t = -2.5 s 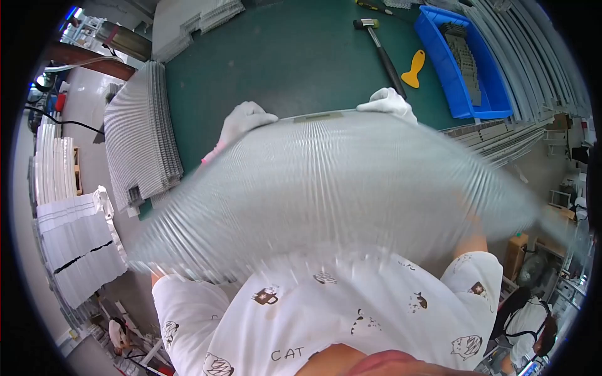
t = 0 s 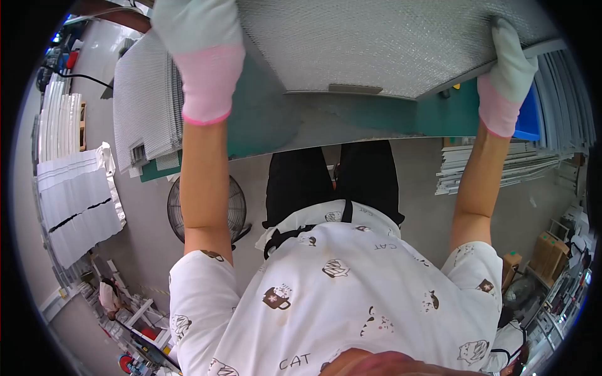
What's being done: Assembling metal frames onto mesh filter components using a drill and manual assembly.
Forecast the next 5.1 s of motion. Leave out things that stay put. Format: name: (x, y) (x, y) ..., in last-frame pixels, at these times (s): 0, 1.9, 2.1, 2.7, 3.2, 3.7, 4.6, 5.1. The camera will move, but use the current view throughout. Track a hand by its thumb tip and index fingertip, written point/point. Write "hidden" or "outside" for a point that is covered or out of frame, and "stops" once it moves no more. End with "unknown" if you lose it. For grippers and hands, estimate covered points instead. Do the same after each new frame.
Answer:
metal-framed mesh filter panel: (362, 38) (339, 101) (346, 105) (344, 106) (337, 116) (338, 122) (352, 113) outside
yellow plastic scraper: (456, 86) (456, 86) (456, 86) (463, 63) (293, 39) (277, 40) (453, 48) (453, 48)
left hand: outside (275, 38)/(293, 14) (275, 63)/(263, 38) (284, 83)/(261, 57) (288, 88)/(265, 61) (278, 89)/(252, 60) (387, 41)/(382, 23) outside
right hand: (492, 30)/(491, 17) (375, 185)/(358, 176) (445, 114)/(447, 110) (460, 62)/(466, 63) (295, 23)/(296, 24) (271, 40)/(272, 40) (399, 190)/(394, 177) outside

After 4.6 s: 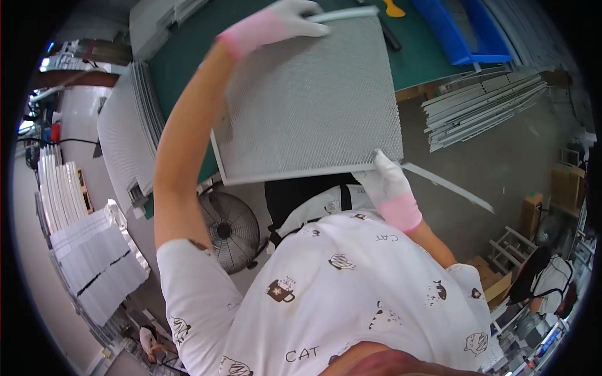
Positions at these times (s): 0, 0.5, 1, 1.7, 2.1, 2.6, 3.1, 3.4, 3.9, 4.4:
metal-framed mesh filter panel: (309, 102) (259, 1) (298, 7) (295, 23) (265, 38) (229, 28) (278, 174) (296, 182) (339, 188) (339, 184)
left hand: (316, 26)/(309, 11) (148, 35)/(139, 22) unknown
right hand: (380, 158)/(372, 148) outside outside outside outside outside (442, 166)/(431, 151) (476, 207)/(457, 169) (360, 90)/(348, 79) (355, 91)/(347, 80)

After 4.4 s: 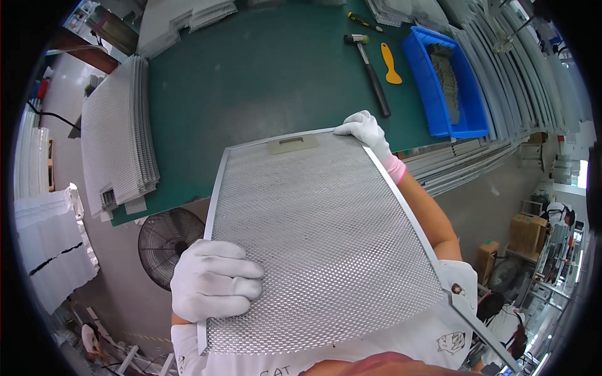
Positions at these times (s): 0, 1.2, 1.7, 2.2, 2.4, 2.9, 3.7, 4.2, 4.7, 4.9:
metal-framed mesh filter panel: (315, 235) (311, 94) (305, 225) (227, 153) (269, 181) (274, 208) (262, 208) (265, 206) (251, 201) (254, 206)
yellow plastic scraper: (390, 64) (390, 64) (390, 64) (390, 64) (390, 64) (390, 62) (334, 119) (331, 120) (324, 119) (326, 115)
left hand: (227, 313)/(233, 299) (139, 169)/(138, 134) (217, 314)/(214, 290) (447, 207)/(492, 188) (419, 241)/(439, 220) (382, 298)/(393, 277) (386, 313)/(399, 290) (381, 316)/(399, 280) (399, 310)/(396, 281) (390, 293)/(401, 279)
right hand: (341, 143)/(336, 132) (425, 101)/(427, 102) (387, 264)/(388, 263) (372, 169)/(374, 149) (389, 196)/(375, 180) (380, 58)/(388, 57) (355, 128)/(347, 122) (352, 129)/(346, 126) (348, 124)/(347, 123) (342, 118)/(340, 115)

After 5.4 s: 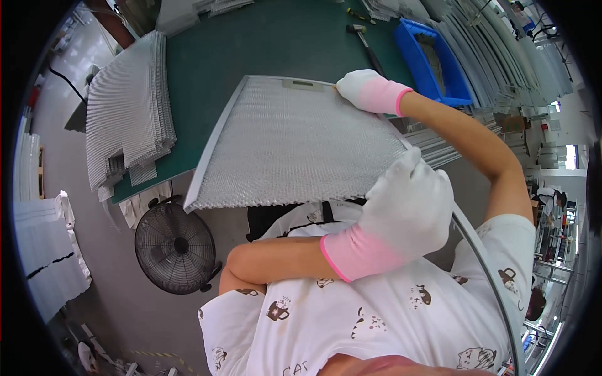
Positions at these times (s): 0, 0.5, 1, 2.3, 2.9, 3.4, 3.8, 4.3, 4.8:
metal-framed mesh filter panel: (292, 146) (294, 140) (308, 130) (339, 97) (346, 26) (347, 5) (347, 6) (343, 2) outside
yellow plastic scraper: (336, 87) (332, 87) (383, 62) (404, 71) stops
left hand: (428, 204)/(433, 183) (426, 199)/(430, 180) (428, 206)/(435, 167) (184, 151)/(202, 146) (198, 15)/(207, 11) outside outside outside outside
right hand: (353, 93)/(350, 92) (358, 90)/(353, 86) (392, 69)/(384, 54) (424, 126)/(415, 115) (446, 39)/(443, 35) outside outside outside outside

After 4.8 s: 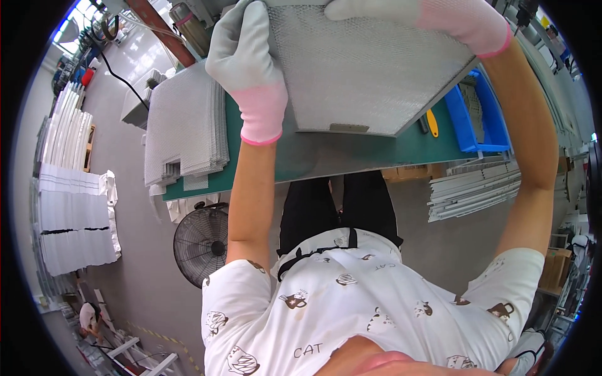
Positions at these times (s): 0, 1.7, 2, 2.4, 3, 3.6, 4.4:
metal-framed mesh filter panel: (357, 66) (365, 79) (353, 74) (345, 74) (347, 81) (280, 51) (277, 66)
black-handled mallet: (423, 124) (423, 124) (423, 124) (423, 124) (423, 124) (439, 58) (432, 63)
left hand: (260, 19)/(250, 2) (264, 13)/outside (237, 13)/outside (233, 23)/(229, 12) (387, 54)/(389, 42) (368, 57)/(345, 37) (367, 75)/(348, 62)
right hand: (333, 10)/(317, 3) (349, 11)/outside outside (318, 24)/(315, 14) (379, 75)/(378, 66) (439, 80)/(434, 73) (449, 89)/(444, 106)

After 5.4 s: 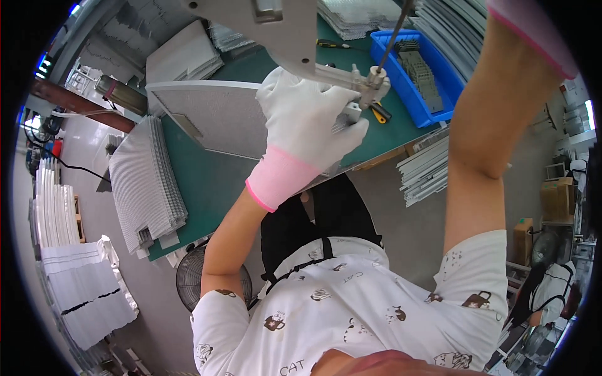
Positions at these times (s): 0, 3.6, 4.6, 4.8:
metal-framed mesh filter panel: (230, 118) hidden (303, 193) (298, 192)
left hand: (351, 123)/(344, 103) (303, 196)/(293, 190) (273, 178)/(267, 166) (272, 177)/(268, 167)

